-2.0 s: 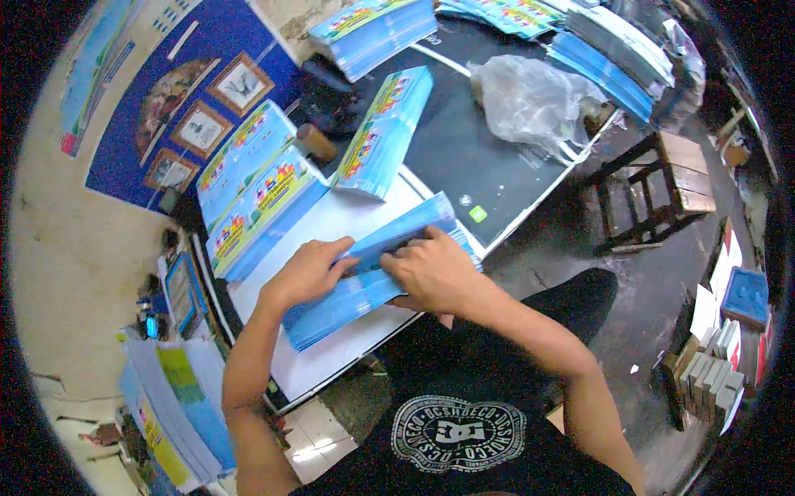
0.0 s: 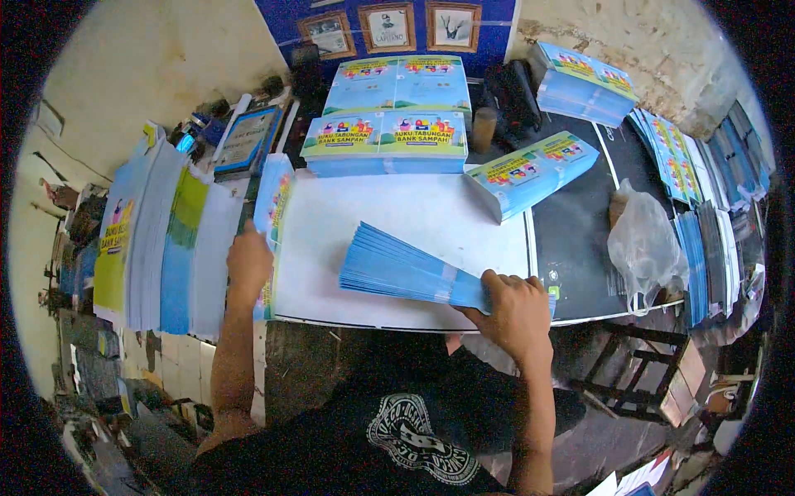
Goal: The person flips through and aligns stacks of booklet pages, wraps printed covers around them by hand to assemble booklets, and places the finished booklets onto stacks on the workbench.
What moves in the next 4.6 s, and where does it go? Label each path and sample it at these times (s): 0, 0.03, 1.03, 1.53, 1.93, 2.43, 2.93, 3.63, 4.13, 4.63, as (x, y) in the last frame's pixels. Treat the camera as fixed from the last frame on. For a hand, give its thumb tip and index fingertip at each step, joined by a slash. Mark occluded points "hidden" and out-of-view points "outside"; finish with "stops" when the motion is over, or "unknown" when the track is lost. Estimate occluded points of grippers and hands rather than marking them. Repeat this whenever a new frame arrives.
stack of blue folded booklets: (437, 280) (437, 278) (451, 276) (481, 276) (469, 271) (468, 262) (480, 264) (489, 260) (496, 222) (560, 126)
thin bunch of printed booklet covers: (273, 229) (274, 229) (275, 196) stops
left hand: (256, 232)/(244, 228) (261, 234)/(249, 230) (384, 269)/(376, 196) (436, 281)/(446, 252) (379, 260)/(387, 218) (392, 263)/(372, 214) (385, 267)/(363, 216) (452, 273)/(457, 234) (485, 238)/(480, 207) (568, 124)/(556, 112)
right hand: (461, 305)/(491, 290) (462, 305)/(491, 290) (467, 301)/(486, 278) (488, 304)/(513, 282) (520, 321)/(543, 285) (518, 307)/(565, 274) (529, 309)/(568, 276) (526, 299)/(552, 274) (518, 303)/(558, 261) (549, 172)/(550, 161)

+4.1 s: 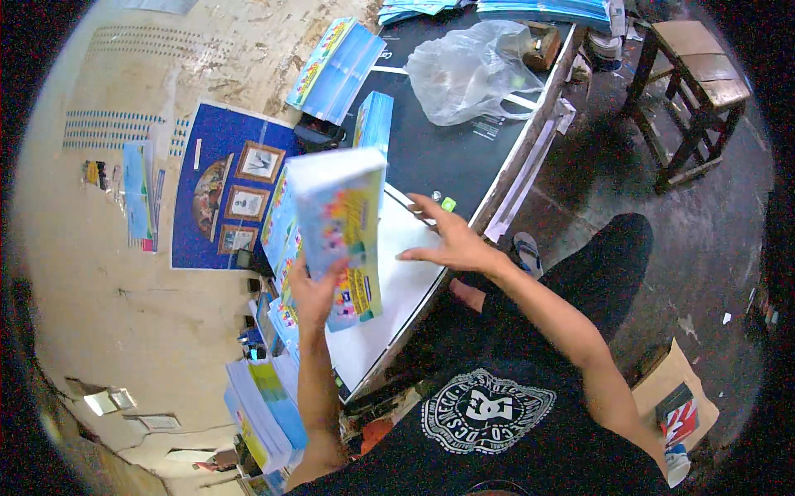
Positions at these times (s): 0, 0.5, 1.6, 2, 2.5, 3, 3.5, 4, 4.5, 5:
stack of blue folded booklets: (340, 242) (295, 166) (362, 159) (372, 158) (408, 207) (365, 228) (369, 254) (364, 265) (366, 260) (377, 267)
stack of blue folded booklets: (371, 134) (371, 134) (371, 134) (384, 153) (418, 212) (370, 229) (353, 246) (346, 254) (351, 250) (364, 261)
left hand: (340, 258)/(326, 248) (292, 162)/(297, 155) (348, 157)/(361, 162) (354, 159)/(372, 167) (393, 199)/(409, 204) (361, 231)/(353, 213) (384, 269)/(344, 225) (391, 275)/(336, 236) (388, 278)/(333, 241) (385, 285)/(361, 261)
right hand: (402, 259)/(409, 197) (314, 194)/(325, 176) (350, 171)/(379, 164) (360, 165)/(400, 166) (417, 206)/(422, 201) (385, 218)/(389, 224) (310, 226)/(297, 188) (359, 246)/(340, 201) (375, 155)/(371, 154) (427, 237)/(400, 188)

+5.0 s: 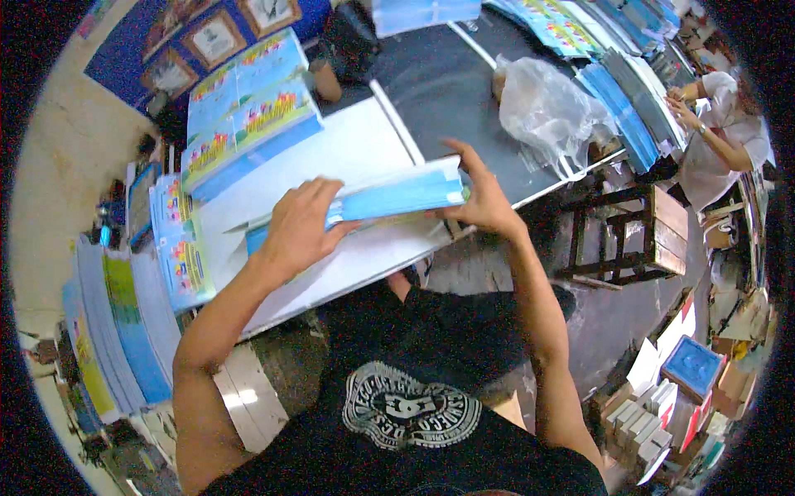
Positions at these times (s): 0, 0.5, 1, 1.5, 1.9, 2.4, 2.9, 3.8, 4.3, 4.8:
stack of blue folded booklets: (354, 207) (357, 222) (362, 215) (353, 211) (355, 207) (378, 204) (374, 178) (378, 186) (367, 191) (374, 185)
stack of blue folded booklets: (353, 193) (350, 203) (359, 196) (346, 192) (347, 183) (373, 188) (370, 162) (378, 167) (373, 176) (385, 170)
left hand: (352, 233)/(337, 189) (290, 279)/(255, 210) (390, 234)/(383, 164) (236, 245)/(244, 199) (269, 252)/(253, 201) (316, 240)/(281, 195) (317, 212)/(281, 179) (314, 225)/(272, 173) (296, 225)/(271, 148) (296, 215)/(281, 175)
right hand: (431, 210)/(438, 147) (440, 210)/(441, 172) (435, 207)/(436, 157) (428, 205)/(434, 154) (423, 200)/(435, 153) (455, 206)/(462, 157) (438, 182)/(458, 144) (460, 215)/(476, 156) (456, 216)/(457, 183) (443, 222)/(494, 165)

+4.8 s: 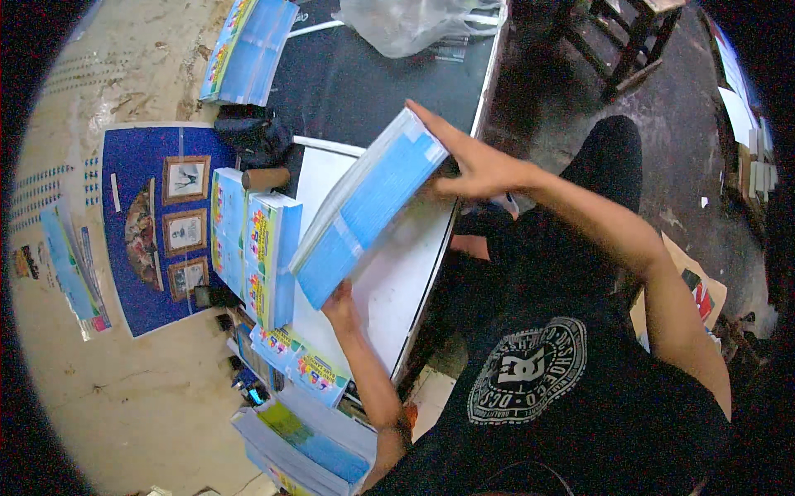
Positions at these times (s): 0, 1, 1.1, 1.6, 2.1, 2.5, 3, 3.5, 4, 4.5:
stack of blue folded booklets: (364, 213) (360, 218) (356, 222) (350, 231) (344, 234) (348, 223) (347, 222) (357, 214) (353, 208) (354, 208)
stack of blue folded booklets: (352, 202) (349, 209) (343, 213) (338, 221) (332, 224) (336, 214) (335, 214) (347, 208) (342, 200) (343, 200)
left hand: (347, 280)/(313, 264) (345, 280)/(316, 274) (347, 282)/(317, 273) (293, 320)/(278, 282) (337, 250)/(286, 224) (362, 257)/(306, 230) (360, 252)/(302, 219) (372, 233)/(337, 217) (372, 226)/(330, 201) (372, 225)/(331, 204)
right hand: (430, 191)/(410, 105) (419, 181)/(384, 129) (418, 183)/(381, 122) (407, 179)/(380, 136) (402, 181)/(378, 143) (388, 186)/(308, 104) (389, 213)/(331, 182) (384, 205)/(353, 186) (380, 198)/(341, 175) (418, 141)/(381, 117)

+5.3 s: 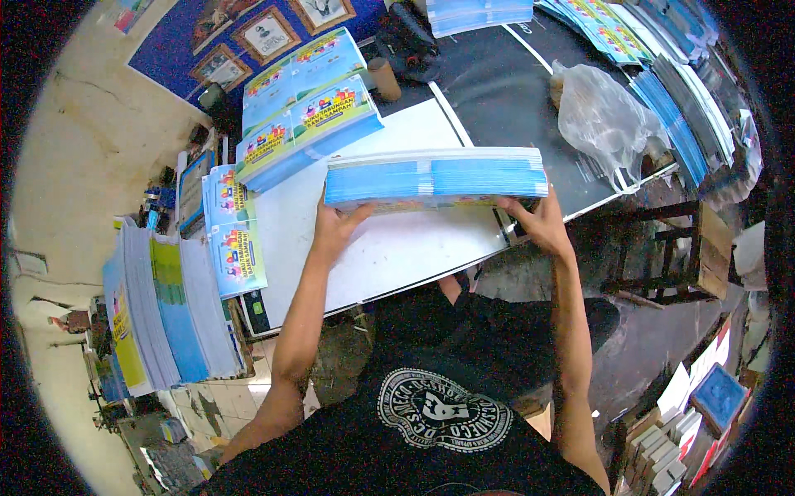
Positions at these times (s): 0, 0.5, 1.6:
left hand: (375, 212)/(347, 168) (376, 202)/(350, 173) (378, 188)/(350, 165)
right hand: (501, 204)/(522, 158) (497, 197)/(520, 154) (506, 181)/(520, 156)

